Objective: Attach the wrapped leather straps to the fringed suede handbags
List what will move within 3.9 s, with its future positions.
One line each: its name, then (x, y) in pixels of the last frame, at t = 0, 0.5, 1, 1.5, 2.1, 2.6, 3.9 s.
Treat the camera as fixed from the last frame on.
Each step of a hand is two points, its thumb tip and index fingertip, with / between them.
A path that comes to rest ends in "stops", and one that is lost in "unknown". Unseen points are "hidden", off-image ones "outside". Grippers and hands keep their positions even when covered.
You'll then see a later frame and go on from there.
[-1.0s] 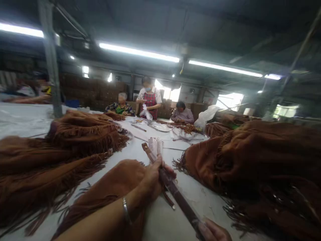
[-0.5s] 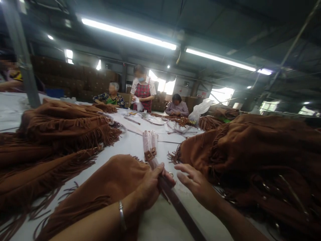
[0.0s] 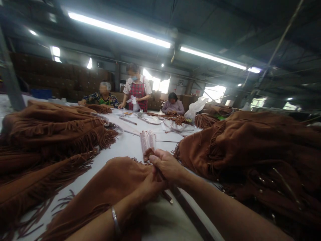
brown fringed suede handbag: (100, 201) (106, 199) (103, 216) (114, 210) (106, 232) outside (113, 198)
plastic-wrapped brown leather strap: (190, 212) (213, 207) (218, 205) (216, 207) (214, 208) (204, 212) (215, 213)
left hand: (170, 178)/(170, 171) (167, 186)/(170, 181) (161, 179)/(162, 173) (171, 175)/(166, 177) (170, 178)/(168, 175) (170, 181)/(167, 179) (177, 186)/(170, 181)
right hand: (152, 157)/(148, 162) (170, 176)/(171, 181) (175, 174)/(177, 181) (174, 175)/(176, 182) (174, 173)/(175, 180) (175, 171)/(176, 178) (173, 178)/(176, 183)

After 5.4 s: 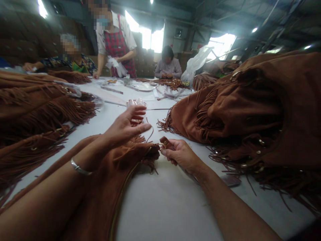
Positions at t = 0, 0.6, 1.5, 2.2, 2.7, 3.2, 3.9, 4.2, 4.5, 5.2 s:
brown fringed suede handbag: (98, 191) (91, 185) (103, 168) (101, 169) (101, 169) (99, 169) (97, 170) (98, 169) (98, 170) (95, 167)
plastic-wrapped brown leather strap: (208, 182) (207, 176) (206, 173) (203, 174) (201, 176) (199, 174) (200, 169) stops
left hand: (151, 128)/(148, 110) (159, 144)/(163, 151) (162, 154)/(167, 153) (166, 161)/(165, 154) (165, 159)/(168, 149) (163, 156)/(165, 146) (163, 157)/(164, 149) (163, 157)/(164, 148) (164, 162)/(164, 153) (156, 173)/(158, 141)
right hand: (160, 152)/(162, 151) (172, 134)/(165, 144) (170, 142)/(171, 153) (173, 138)/(170, 151) (172, 136)/(169, 149) (169, 143)/(171, 150) (167, 146)/(167, 151) (167, 145)/(169, 152) (168, 144)/(172, 152) (171, 141)/(172, 149)

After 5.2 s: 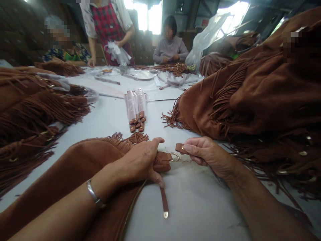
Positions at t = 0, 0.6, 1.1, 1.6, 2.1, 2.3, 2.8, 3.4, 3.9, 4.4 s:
brown fringed suede handbag: (83, 187) (85, 187) (85, 192) (89, 190) (90, 188) (89, 189) (86, 190) (85, 194) (82, 195) (88, 193)
plastic-wrapped brown leather strap: (231, 185) (233, 186) (248, 174) (250, 173) (248, 174) (244, 173) (239, 175) (234, 173) (230, 173) (241, 177)
left hand: (165, 186)/(165, 142) (162, 170)/(161, 161) (174, 175)/(175, 154) (173, 167)/(173, 160) (175, 165)/(172, 158) (174, 165)/(173, 159) (172, 161)/(172, 151) (172, 160)/(168, 155) (170, 158)/(166, 152) (172, 164)/(165, 162)
right hand: (183, 145)/(184, 154) (181, 150)/(184, 158) (186, 148)/(180, 148) (188, 148)/(182, 144) (183, 149)/(177, 146) (179, 150)/(176, 146) (178, 147)/(176, 141) (177, 150)/(170, 146) (180, 153)/(171, 145) (178, 152)/(182, 160)

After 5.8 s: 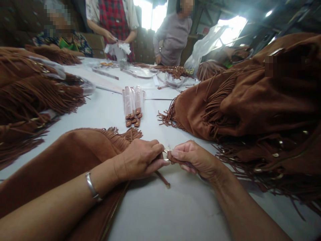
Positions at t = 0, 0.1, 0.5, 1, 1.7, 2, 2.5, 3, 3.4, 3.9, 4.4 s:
brown fringed suede handbag: (80, 179) (79, 179) (84, 161) (95, 146) (82, 187) (73, 191) (67, 205) outside stops
plastic-wrapped brown leather strap: (223, 184) (219, 184) (205, 175) (183, 156) (226, 203) (213, 202) (225, 199) (225, 204) (214, 212) (180, 198) (230, 231)
left hand: (167, 163)/(160, 158) (166, 159)/(159, 155) (166, 159)/(164, 154) (161, 158)/(164, 148) (160, 152)/(156, 150) (158, 148)/(154, 148) (154, 166)/(154, 138) unknown
right hand: (172, 152)/(175, 162) (170, 151)/(173, 162) (173, 148)/(176, 159) (174, 144)/(174, 158) (173, 147)/(174, 159) (169, 147)/(168, 161) (172, 148)/(172, 156) (227, 209)/(217, 195) (206, 184)/(211, 189) (180, 193)/(180, 195) outside/(146, 237)

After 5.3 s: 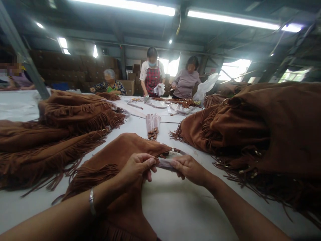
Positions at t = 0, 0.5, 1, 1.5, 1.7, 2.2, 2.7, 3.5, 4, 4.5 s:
brown fringed suede handbag: (118, 177) (118, 177) (118, 177) (121, 173) (126, 165) (130, 156) (129, 154) (127, 155) (129, 155) (130, 154)
plastic-wrapped brown leather strap: (181, 161) (187, 167) (190, 170) (186, 161) (195, 157) (184, 153) (180, 154) (179, 151) (181, 153) (182, 153)
left hand: (158, 158)/(157, 163) (157, 159)/(153, 167) (158, 207)/(163, 185) (160, 189)/(153, 189) (167, 172)/(160, 174) (173, 165)/(163, 165) (171, 168)/(163, 165) (169, 168)/(166, 165) (171, 169)/(173, 160) (172, 170)/(172, 164)
right hand: (170, 160)/(174, 174) (178, 169)/(184, 179) (162, 173)/(164, 179) (171, 166)/(171, 172) (183, 153)/(181, 161) (177, 150)/(175, 159) (171, 159)/(172, 163) (171, 158)/(173, 162) (178, 154)/(180, 165) (175, 157)/(178, 168)

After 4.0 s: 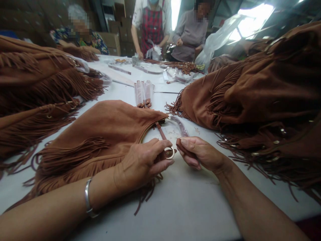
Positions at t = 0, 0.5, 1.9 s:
left hand: (170, 161)/(172, 147) (171, 162)/(171, 151) (174, 177)/(171, 166)
right hand: (181, 139)/(184, 153) (177, 142)/(179, 157) (178, 160)/(186, 171)

